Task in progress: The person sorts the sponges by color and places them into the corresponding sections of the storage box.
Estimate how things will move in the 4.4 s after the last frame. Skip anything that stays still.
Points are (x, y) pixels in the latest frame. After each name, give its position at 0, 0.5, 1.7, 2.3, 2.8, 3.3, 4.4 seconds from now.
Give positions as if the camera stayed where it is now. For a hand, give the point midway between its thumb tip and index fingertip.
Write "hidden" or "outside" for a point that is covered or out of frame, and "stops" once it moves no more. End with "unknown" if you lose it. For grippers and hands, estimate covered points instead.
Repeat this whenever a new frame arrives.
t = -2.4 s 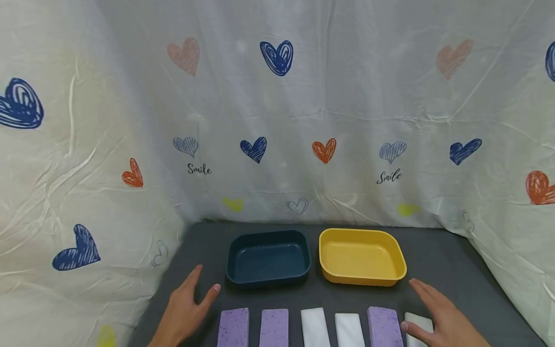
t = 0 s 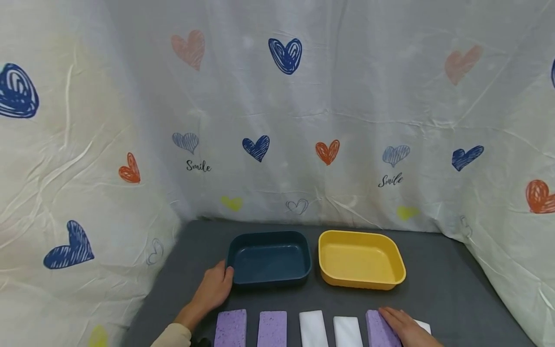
purple sponge: (381, 330) (380, 325) (342, 266) (303, 246) (274, 243) (257, 256) (252, 267)
right hand: (358, 324) (358, 320) (321, 262) (285, 244) (256, 241) (241, 252) (236, 263)

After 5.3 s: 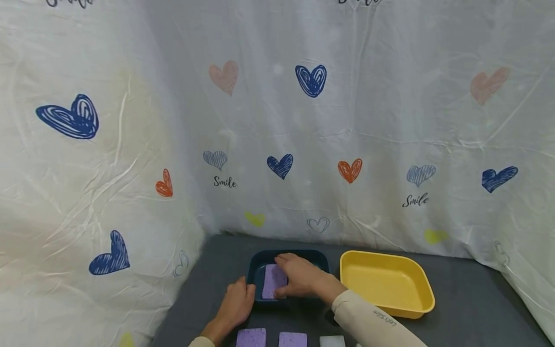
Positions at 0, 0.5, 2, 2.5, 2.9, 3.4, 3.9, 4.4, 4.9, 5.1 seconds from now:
purple sponge: (293, 340) (293, 340) (293, 340) (293, 340) (293, 340) (293, 340) (283, 342) (282, 338) (287, 331) (287, 324)
right hand: (258, 273) (259, 275) (268, 320) (271, 332) (267, 341) (267, 342) (265, 343) (264, 338) (265, 325) (267, 316)

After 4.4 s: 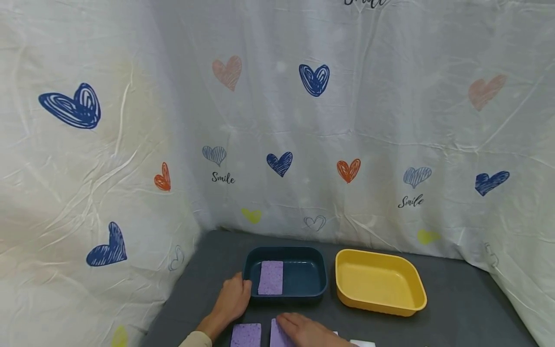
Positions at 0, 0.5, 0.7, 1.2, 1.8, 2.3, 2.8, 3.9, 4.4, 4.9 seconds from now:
purple sponge: (280, 334) (285, 325) (286, 319) (290, 305) (293, 286) (295, 270) (299, 267) (294, 277) stops
right hand: (260, 334) (262, 321) (264, 312) (269, 298) (274, 280) (276, 264) (280, 262) (275, 273) stops

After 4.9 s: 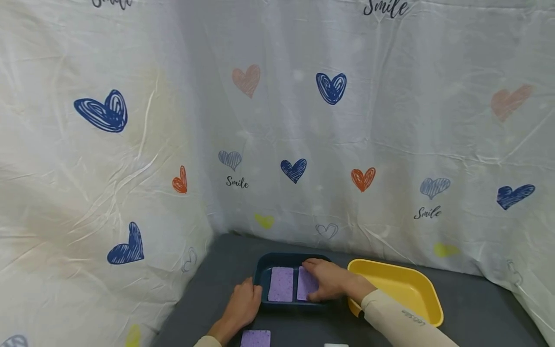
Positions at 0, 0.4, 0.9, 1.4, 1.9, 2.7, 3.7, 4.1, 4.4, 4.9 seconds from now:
purple sponge: (256, 339) (256, 339) (256, 339) (256, 339) (256, 339) (256, 339) (248, 341) (253, 341) (257, 341) (270, 335)
right hand: (287, 276) (285, 275) (276, 280) (266, 300) (258, 320) (242, 338) (235, 341) (239, 341) (242, 342) (250, 333)

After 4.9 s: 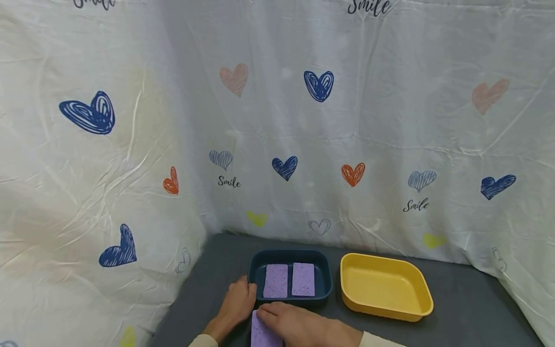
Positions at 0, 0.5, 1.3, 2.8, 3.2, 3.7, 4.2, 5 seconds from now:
purple sponge: (265, 331) (275, 312) (287, 273) (288, 277) stops
left hand: (237, 280) (238, 281) (238, 283) (238, 282) (238, 282) (238, 281) (234, 267) (267, 254)
right hand: (245, 329) (254, 306) (269, 271) (270, 274) (271, 274) (288, 264) (322, 251) (374, 253)

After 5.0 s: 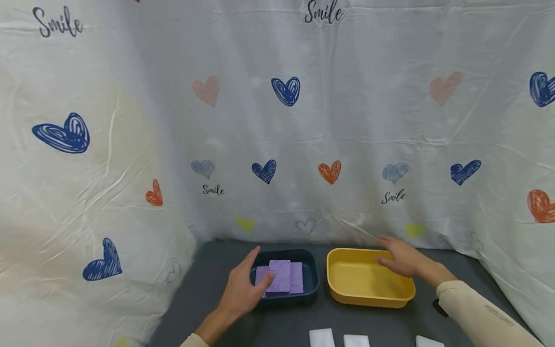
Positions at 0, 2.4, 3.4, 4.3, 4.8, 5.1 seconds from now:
white sponge: (322, 338) (331, 342) (327, 340) (340, 283) (356, 273) (368, 271)
left hand: (251, 256) (320, 336) (316, 336) (328, 275) (344, 263) (354, 262)
right hand: (357, 248) (383, 258) stops

